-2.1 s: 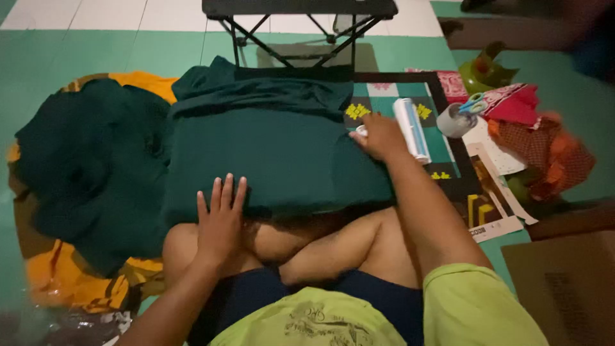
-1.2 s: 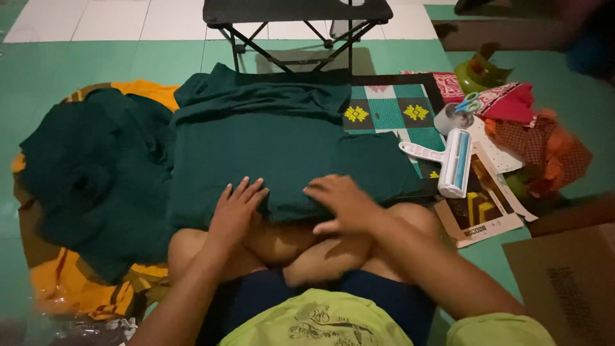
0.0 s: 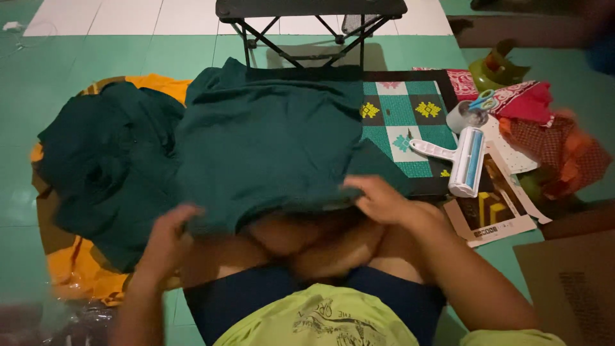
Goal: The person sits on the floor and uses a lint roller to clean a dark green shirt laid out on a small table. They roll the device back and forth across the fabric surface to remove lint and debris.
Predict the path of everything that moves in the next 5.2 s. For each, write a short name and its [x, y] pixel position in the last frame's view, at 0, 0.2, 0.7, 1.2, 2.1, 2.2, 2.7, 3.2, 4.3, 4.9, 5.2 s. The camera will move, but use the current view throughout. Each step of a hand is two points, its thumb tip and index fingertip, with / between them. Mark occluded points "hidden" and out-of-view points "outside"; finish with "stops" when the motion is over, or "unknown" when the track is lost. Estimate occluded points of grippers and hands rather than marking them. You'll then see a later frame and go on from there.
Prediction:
dark green shirt: [274, 149] [289, 245] [294, 171] [295, 149] [293, 143] [297, 142] [293, 143] [293, 153] stops
white and blue lint roller: [460, 160] [460, 160] [460, 160] [460, 160] [460, 160] [460, 160] [460, 160] [444, 126] [400, 102] [395, 107] [422, 105]
left hand: [192, 233]/[203, 225] [124, 257]/[144, 247] [193, 96]/[192, 92] [204, 72]/[200, 70] [193, 73]/[184, 63] [225, 70]/[220, 60] [277, 161]/[266, 130] [306, 102]/[294, 84] [289, 93]/[285, 79] stops
right hand: [362, 202]/[340, 192] [380, 244]/[390, 243] [383, 92]/[381, 87] [376, 75]/[381, 74] [415, 71]/[411, 66] [398, 75]/[395, 75] [361, 141]/[359, 121] [426, 142]/[437, 130] [418, 82]/[416, 84] [417, 84]/[412, 91] [438, 85]/[432, 91]

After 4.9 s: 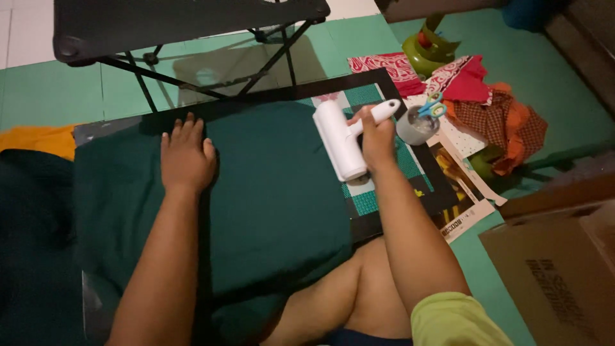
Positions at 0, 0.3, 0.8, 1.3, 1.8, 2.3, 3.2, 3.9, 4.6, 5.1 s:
dark green shirt: [231, 207] [232, 210] [233, 208] [232, 209] [232, 209] [230, 208] [214, 202] [224, 193] [238, 209] [240, 210]
white and blue lint roller: [344, 137] [375, 131] [345, 139] [378, 134] [343, 138] [401, 123] [279, 140] [279, 140] [294, 157] [299, 148]
left hand: [209, 141]/[200, 123] [209, 140]/[199, 122] [213, 141]/[200, 124] [214, 141]/[201, 124] [214, 141]/[201, 123] [214, 141]/[201, 124] [360, 125]/[358, 111] [372, 94]/[391, 61] [237, 163]/[220, 142] [235, 162]/[219, 142]
right hand: [364, 108]/[359, 117] [388, 106]/[382, 114] [362, 113]/[355, 120] [392, 106]/[386, 115] [365, 114]/[361, 119] [422, 100]/[421, 107] [376, 140]/[392, 124] [379, 146]/[387, 137] [324, 163]/[324, 145] [310, 127]/[313, 124]

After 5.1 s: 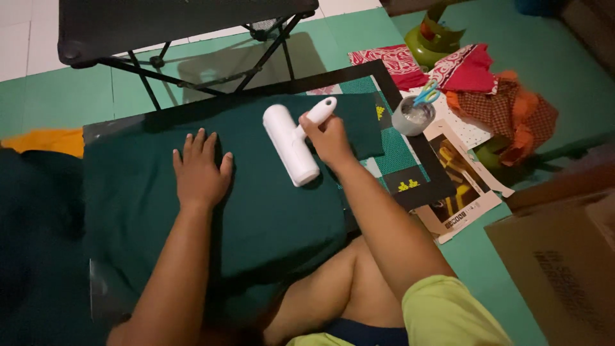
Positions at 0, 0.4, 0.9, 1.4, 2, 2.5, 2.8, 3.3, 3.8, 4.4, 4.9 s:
white and blue lint roller: [295, 141] [357, 113] [330, 125] [381, 109] [316, 139] [365, 114] [337, 121] [366, 109] [366, 120] [261, 154] [355, 124]
right hand: [303, 119]/[306, 116] [370, 93]/[377, 99] [345, 104]/[346, 110] [395, 93]/[402, 95] [323, 121]/[327, 129] [375, 98]/[378, 99] [350, 103]/[353, 105] [374, 99]/[381, 98] [376, 101]/[382, 108] [266, 140]/[269, 140] [360, 109]/[370, 112]

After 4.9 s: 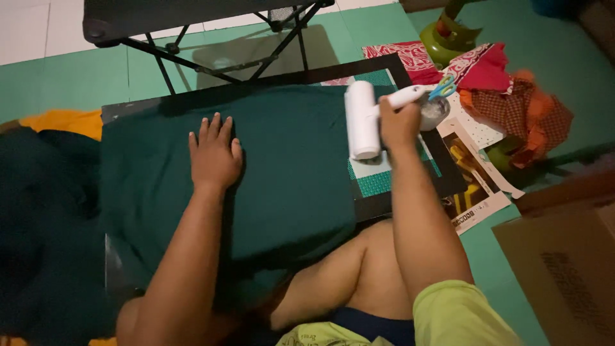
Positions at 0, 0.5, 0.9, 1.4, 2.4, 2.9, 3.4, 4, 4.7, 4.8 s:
white and blue lint roller: [368, 117] [284, 149] [346, 132] [301, 156] [356, 160] [353, 120] [332, 108] [265, 159] [259, 180] [264, 183]
left hand: [236, 142]/[230, 120] [237, 142]/[230, 121] [237, 142]/[230, 121] [234, 141]/[230, 121] [215, 160]/[206, 140] [217, 149]/[200, 128] [230, 142]/[214, 123] [229, 185]/[222, 159] [223, 184]/[223, 159] [222, 184]/[222, 160]
right hand: [374, 102]/[384, 106] [292, 136]/[294, 132] [356, 116]/[362, 116] [317, 142]/[316, 141] [315, 175]/[312, 174] [318, 130]/[317, 129] [302, 119]/[302, 109] [286, 124]/[286, 127] [281, 141]/[277, 152] [283, 148]/[283, 151]

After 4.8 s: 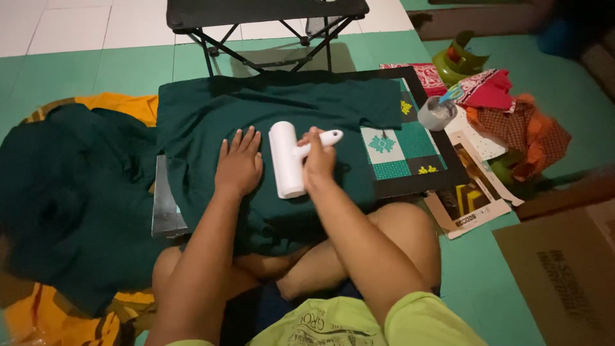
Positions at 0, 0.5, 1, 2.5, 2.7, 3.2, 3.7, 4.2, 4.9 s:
dark green shirt: [267, 161] [269, 162] [270, 160] [277, 147] stops
white and blue lint roller: [292, 158] [352, 148] [337, 160] [376, 102] [344, 103] [317, 143] [360, 131] [354, 146] [400, 143]
left hand: [257, 154]/[258, 135] [258, 155]/[258, 135] [258, 155]/[258, 135] [252, 111]/[244, 100] [271, 130]/[267, 115] [261, 144]/[260, 127] stops
right hand: [312, 129]/[312, 131] [374, 120]/[377, 119] [348, 137]/[357, 136] [353, 111]/[352, 103] [336, 80]/[340, 88] [339, 114]/[338, 116] [383, 100]/[380, 105] [375, 116]/[376, 117] [352, 168]/[366, 148]

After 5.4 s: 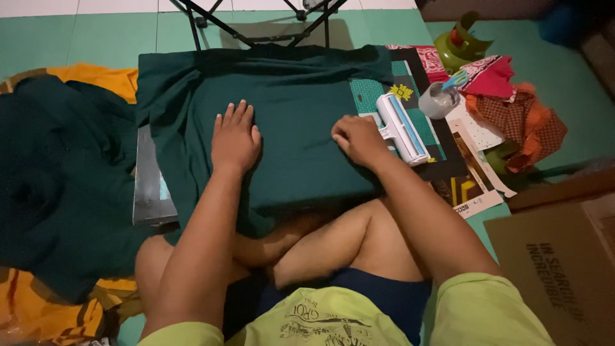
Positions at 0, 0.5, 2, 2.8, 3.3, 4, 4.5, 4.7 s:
white and blue lint roller: [397, 130] [397, 130] [397, 130] [406, 129] [388, 101] [329, 135] [312, 139] [310, 144]
right hand: [334, 138]/[335, 135] [337, 141]/[337, 136] [334, 140]/[335, 137] [372, 147]/[369, 136] [377, 118]/[384, 106] [346, 117]/[345, 114] [334, 122]/[330, 119] [325, 124]/[321, 121]

